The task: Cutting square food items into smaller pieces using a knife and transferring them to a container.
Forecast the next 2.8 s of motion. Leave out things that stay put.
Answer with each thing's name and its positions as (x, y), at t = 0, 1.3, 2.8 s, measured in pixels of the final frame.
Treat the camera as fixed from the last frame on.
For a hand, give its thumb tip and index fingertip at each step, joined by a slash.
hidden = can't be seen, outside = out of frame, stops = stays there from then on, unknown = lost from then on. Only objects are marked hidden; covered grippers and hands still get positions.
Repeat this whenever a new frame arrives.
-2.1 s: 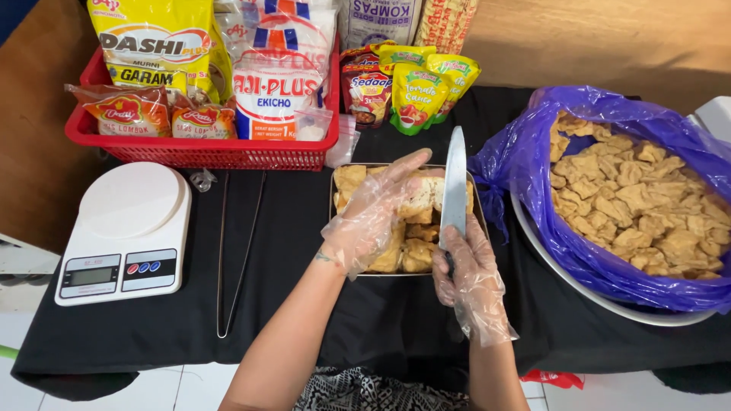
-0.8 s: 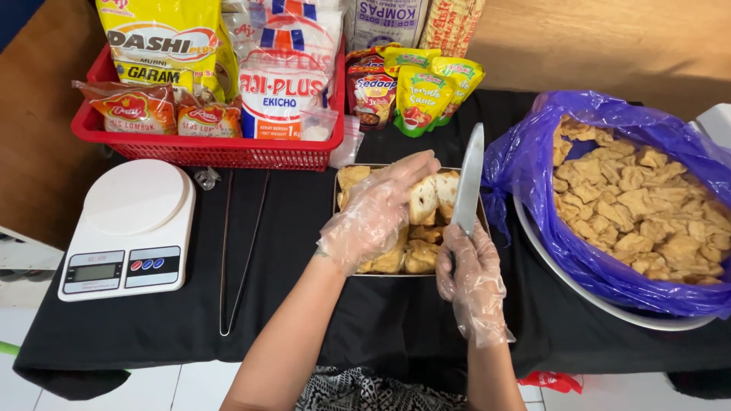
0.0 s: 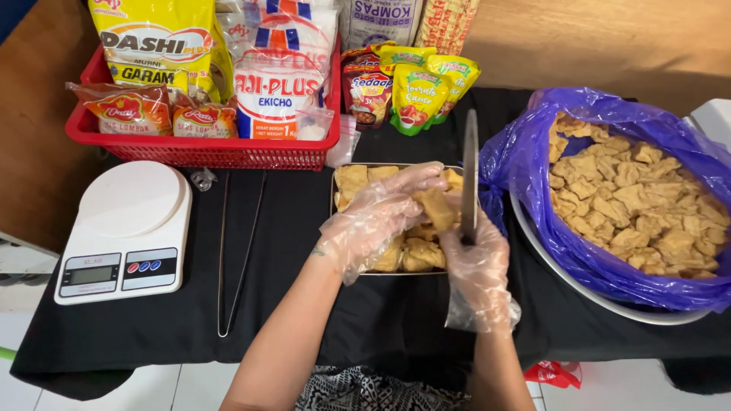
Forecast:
black-handled kitchen knife: (469, 194) (437, 189) (559, 117)
fried tofu square: (439, 208) (447, 213) (455, 208)
left hand: (418, 212)/(440, 168) (323, 148)/(333, 142) (335, 142)/(346, 153)
right hand: (442, 223)/(459, 198) (439, 223)/(449, 204) (557, 144)/(556, 125)

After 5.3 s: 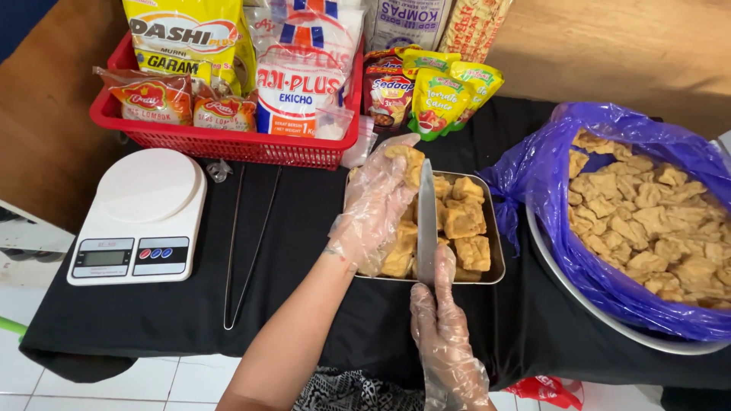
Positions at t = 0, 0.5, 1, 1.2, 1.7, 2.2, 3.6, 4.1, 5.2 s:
black-handled kitchen knife: (426, 245) (449, 227) (454, 193) (443, 217) (434, 228) (444, 217) (459, 227) stops
fried tofu square: (404, 163) (430, 181) (436, 188) (437, 190) (429, 184) (430, 188) (426, 183) (422, 179) (430, 177)
left hand: (402, 157)/(413, 139) (438, 188)/(449, 160) (444, 192)/(453, 174) (440, 186)/(445, 173) (441, 182)/(442, 158) (439, 189)/(453, 168) (412, 172)/(434, 147) (407, 167)/(429, 141) (394, 153)/(431, 144)
right hand: (419, 293)/(444, 249) (437, 283)/(458, 242) (438, 251)/(468, 203) (428, 269)/(456, 225) (421, 279)/(442, 237) (434, 264)/(460, 222) (460, 275)/(474, 226) stops

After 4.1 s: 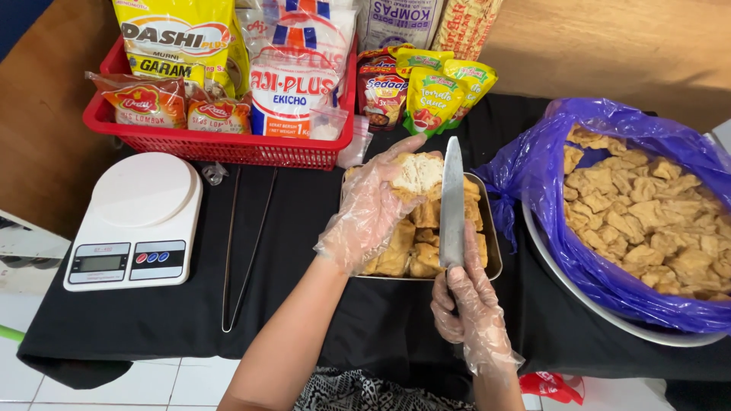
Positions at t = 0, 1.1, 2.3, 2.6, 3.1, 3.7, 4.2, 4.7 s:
black-handled kitchen knife: (452, 224) (451, 224) (514, 205) (538, 202) (524, 205) (616, 189) (599, 212) (607, 225)
fried tofu square: (417, 176) (424, 174) (413, 168) (392, 184) (389, 207) stops
left hand: (402, 165)/(423, 138) (388, 150)/(425, 141) (416, 172)/(386, 123) (390, 187)/(397, 156) (391, 208)/(397, 182) (348, 168)/(343, 189) (337, 174)/(326, 185) (344, 178)/(338, 194)
right hand: (454, 272)/(469, 225) (451, 271)/(468, 224) (505, 252)/(532, 211) (532, 228)/(555, 196) (518, 237)/(541, 203) (600, 226)/(603, 212) (590, 233)/(603, 225) (495, 212)/(495, 215)

